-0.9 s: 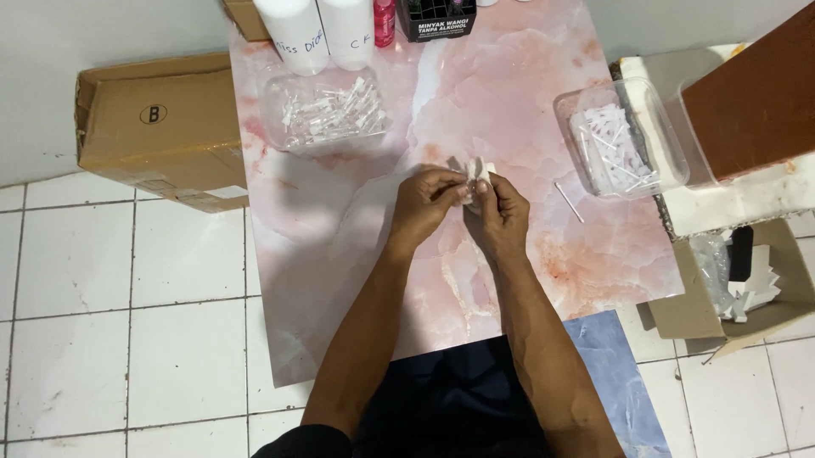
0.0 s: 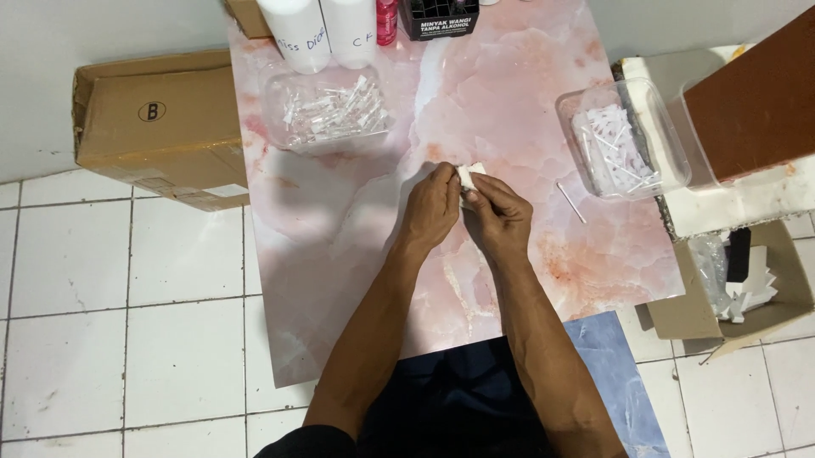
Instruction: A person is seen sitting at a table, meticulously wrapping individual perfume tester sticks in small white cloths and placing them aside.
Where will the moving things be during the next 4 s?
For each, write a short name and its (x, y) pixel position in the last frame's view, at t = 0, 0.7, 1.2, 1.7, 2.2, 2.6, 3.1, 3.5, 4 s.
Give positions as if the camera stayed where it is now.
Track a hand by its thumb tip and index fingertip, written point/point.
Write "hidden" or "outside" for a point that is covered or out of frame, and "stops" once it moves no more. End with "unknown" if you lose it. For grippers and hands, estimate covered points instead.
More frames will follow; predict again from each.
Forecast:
small white cloth: (465, 179) (466, 183) (464, 187) (471, 191) (478, 191) (463, 196) (462, 207) (476, 193) (475, 191)
left hand: (456, 175)/(456, 185) (458, 176)/(460, 173) (455, 175)/(454, 203) (459, 171)/(460, 178) (457, 178)/(461, 181) (447, 171)/(455, 178) (459, 177)/(456, 173) (467, 187)/(468, 166) (465, 200)/(466, 182)
right hand: (466, 193)/(467, 180) (463, 195)/(471, 182) (465, 197)/(461, 184) (462, 194)/(459, 182) (486, 175)/(481, 176) (467, 196)/(478, 183) (456, 189)/(466, 182) (479, 180)/(484, 176) (480, 182)/(470, 183)

